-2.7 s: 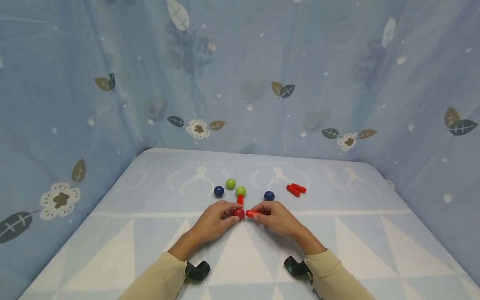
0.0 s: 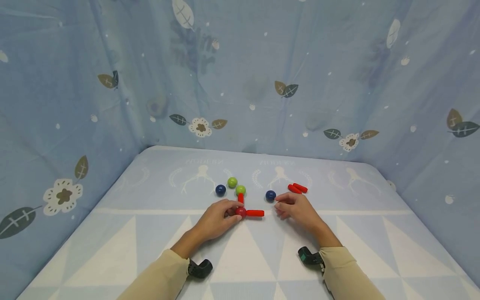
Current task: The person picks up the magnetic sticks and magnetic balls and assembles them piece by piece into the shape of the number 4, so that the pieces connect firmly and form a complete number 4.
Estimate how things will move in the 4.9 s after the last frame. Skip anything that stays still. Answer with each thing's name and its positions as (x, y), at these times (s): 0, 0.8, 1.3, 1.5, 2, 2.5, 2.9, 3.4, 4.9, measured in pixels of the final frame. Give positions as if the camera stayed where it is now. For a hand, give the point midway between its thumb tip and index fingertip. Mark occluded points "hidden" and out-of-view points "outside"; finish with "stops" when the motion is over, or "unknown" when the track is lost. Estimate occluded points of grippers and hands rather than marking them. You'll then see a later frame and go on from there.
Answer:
blue magnetic ball: (271, 196) (271, 195) (272, 195) (274, 196) (278, 202) (279, 206) (279, 207) (276, 209) (271, 212)
right hand: (274, 204) (270, 194) (269, 197) (271, 196) (277, 203) (275, 206) (273, 206) (271, 209) (267, 214)

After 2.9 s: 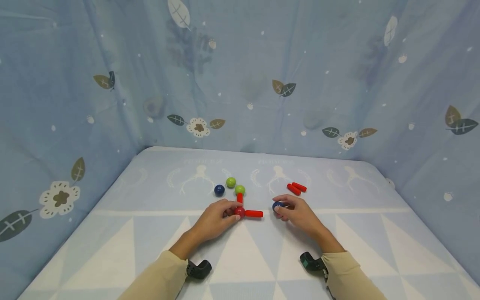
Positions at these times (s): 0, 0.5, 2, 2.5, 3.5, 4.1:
blue magnetic ball: (277, 207) (275, 208) (270, 212) stops

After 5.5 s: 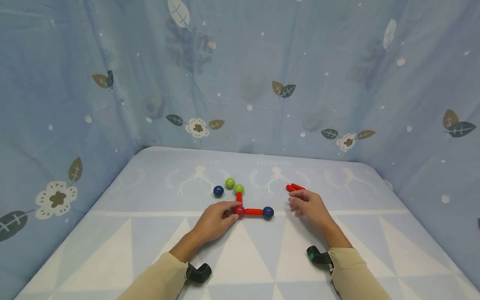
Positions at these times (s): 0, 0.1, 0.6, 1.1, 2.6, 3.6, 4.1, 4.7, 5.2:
right hand: (288, 198) (291, 196) (301, 189) (296, 191) (293, 195) stops

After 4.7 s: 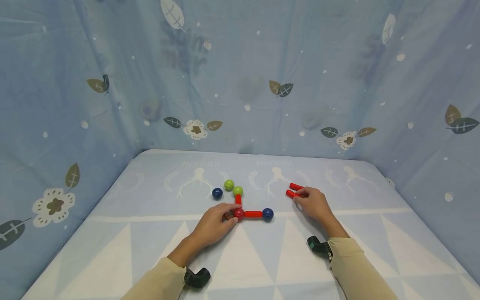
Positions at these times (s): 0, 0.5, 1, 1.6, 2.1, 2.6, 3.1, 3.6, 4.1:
red magnetic stick: (292, 194) (292, 195) (293, 193) (293, 190) (296, 189) (283, 195) (273, 199) stops
right hand: (294, 198) (294, 197) (296, 195) (294, 194) (295, 185) (281, 192) (272, 195) (267, 198) (267, 199)

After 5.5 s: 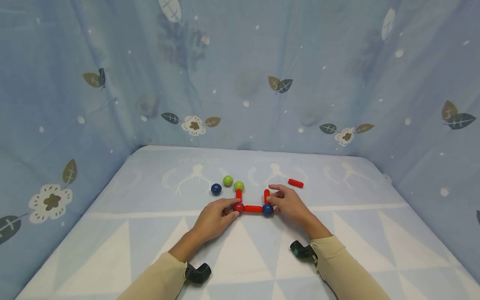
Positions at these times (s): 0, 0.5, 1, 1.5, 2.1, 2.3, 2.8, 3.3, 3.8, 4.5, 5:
left hand: (237, 208) (237, 205) (255, 209) (264, 210) (267, 210) (267, 210) (267, 209) (251, 207) (238, 209) (237, 208) (228, 204)
right hand: (266, 194) (266, 194) (267, 194) (267, 195) (268, 195) (269, 195) (270, 196) (269, 195) (271, 194) (265, 178) (246, 174)

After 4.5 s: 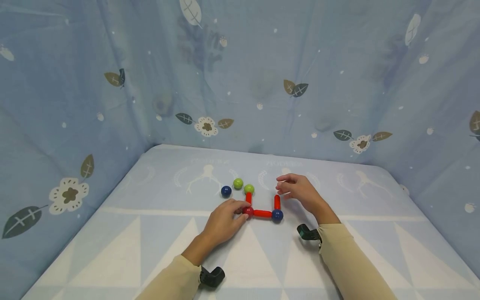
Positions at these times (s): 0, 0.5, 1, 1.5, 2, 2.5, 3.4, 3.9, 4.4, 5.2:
green magnetic ball: (238, 183) (238, 183) (238, 183) (238, 183) (238, 183) (239, 181) (264, 175) (277, 182) (279, 186) (279, 191)
left hand: (246, 211) (237, 207) (229, 204) (232, 208) (234, 210) (236, 210) (239, 208) (244, 209) (254, 209) (272, 213)
right hand: (276, 183) (257, 177) (245, 178) (238, 179) (235, 181) (236, 181) (261, 174) (274, 181) (276, 185) (276, 189)

